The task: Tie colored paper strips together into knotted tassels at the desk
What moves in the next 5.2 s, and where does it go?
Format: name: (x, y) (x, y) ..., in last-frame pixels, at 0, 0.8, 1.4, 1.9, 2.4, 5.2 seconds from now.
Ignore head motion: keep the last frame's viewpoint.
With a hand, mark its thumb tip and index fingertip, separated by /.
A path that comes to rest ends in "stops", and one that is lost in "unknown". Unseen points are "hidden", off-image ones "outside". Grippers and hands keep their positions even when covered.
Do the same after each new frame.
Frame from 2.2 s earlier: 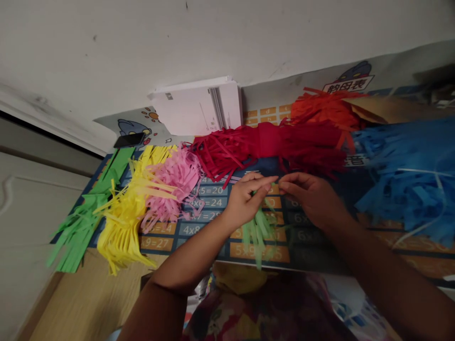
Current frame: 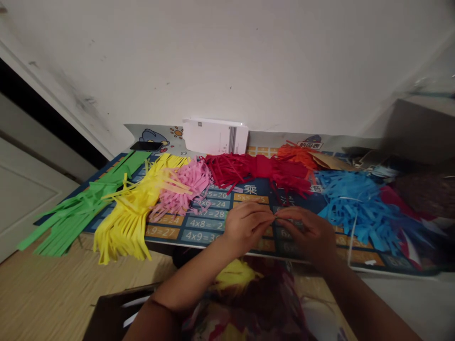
light green paper tassel: (249, 233) (252, 244) (257, 252) (241, 330) outside (216, 262)
white string: (355, 216) (350, 220) (343, 232) (327, 284) outside (353, 316)
left hand: (273, 221)/(276, 222) (276, 222)/(275, 225) (275, 228)/(265, 224) (262, 326)/(250, 298) outside (266, 309)/(264, 303)
right hand: (279, 219)/(276, 219) (346, 192)/(344, 191) (300, 232)/(296, 233) (261, 314)/(260, 322) outside outside

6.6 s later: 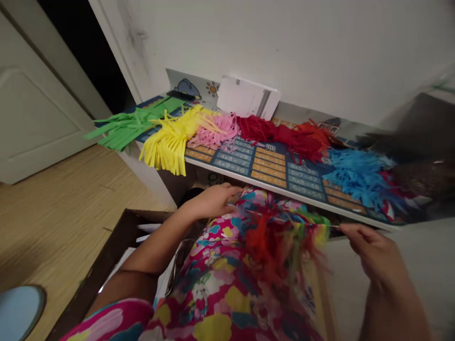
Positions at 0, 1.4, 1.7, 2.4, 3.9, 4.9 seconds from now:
white string: (330, 226) (304, 203) (317, 218) (316, 225) (299, 220) (284, 209)
multicolored tassel bundle: (281, 242) (265, 232) (266, 231) (267, 229) (286, 247) (242, 233)
left hand: (240, 212)/(249, 192) (277, 208)/(274, 209) (259, 210)/(260, 204) (261, 200)/(255, 202) (297, 236)/(303, 225) (273, 217)/(270, 215)

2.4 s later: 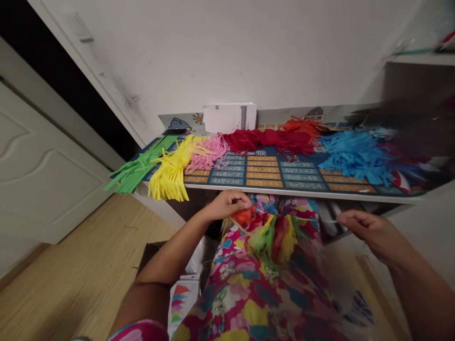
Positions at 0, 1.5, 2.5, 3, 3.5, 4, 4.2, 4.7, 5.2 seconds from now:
white string: (313, 220) (290, 219) (276, 211) (285, 203) (324, 269) (293, 221) (295, 218) (297, 212) (290, 212)
multicolored tassel bundle: (269, 235) (284, 248) (243, 244) (165, 226) (257, 233) (279, 253) (279, 257) (274, 250) (282, 252)
left hand: (252, 208)/(251, 211) (290, 235)/(295, 223) (269, 222)/(267, 220) (169, 187)/(172, 190) (270, 221)/(270, 221) (297, 240)/(285, 227) (301, 248)/(286, 227) (286, 229)/(284, 221) (296, 223)/(284, 222)
right hand: (335, 218)/(336, 224) (296, 213)/(302, 227) (290, 207)/(294, 220) unknown

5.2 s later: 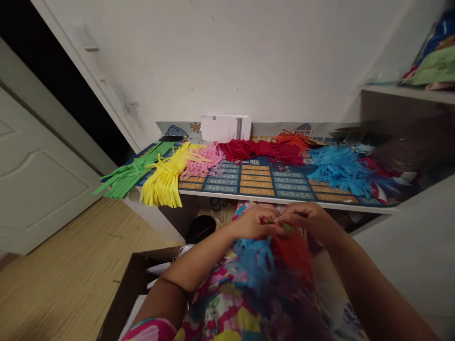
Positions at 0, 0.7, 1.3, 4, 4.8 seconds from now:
white string: (279, 219) (273, 208) hidden (231, 204) (247, 228)
multicolored tassel bundle: (272, 258) (258, 249) (264, 232) (228, 202) (254, 233)
left hand: (285, 229)/(274, 229) (270, 212)/(269, 205) (276, 238)/(273, 209) (234, 200)/(232, 189) (253, 234)/(256, 208)
right hand: (280, 217)/(282, 227) (267, 228)/(268, 210) (265, 217)/(264, 215) (256, 199)/(261, 209) unknown

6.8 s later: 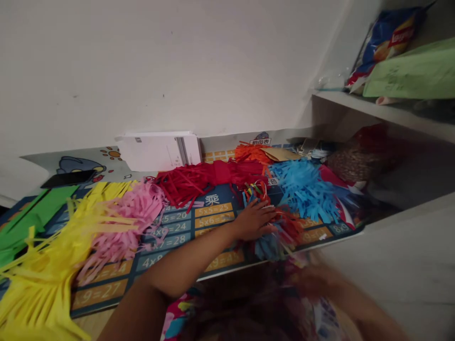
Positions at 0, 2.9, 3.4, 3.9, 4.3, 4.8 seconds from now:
flat white packaging box: (158, 152) (137, 114) (78, 335) (236, 326) outside outside
left hand: (275, 227)/(280, 214) (157, 99)/(147, 109) (267, 323)/outside unknown

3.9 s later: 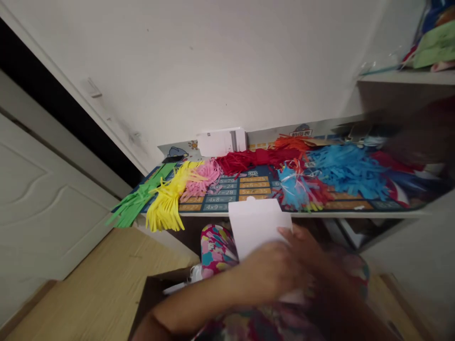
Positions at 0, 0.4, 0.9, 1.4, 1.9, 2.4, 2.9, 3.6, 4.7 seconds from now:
flat white packaging box: (262, 235) (258, 257) (251, 249) (256, 257) (239, 246) (237, 256) (252, 247) (240, 248) (266, 279)
right hand: (274, 228)/(272, 234) (263, 238)/(264, 242) (246, 240)/(245, 236) (276, 238)/(278, 235) (250, 264)/(241, 240) (232, 247)/(230, 242) (243, 254)/(243, 244) unknown

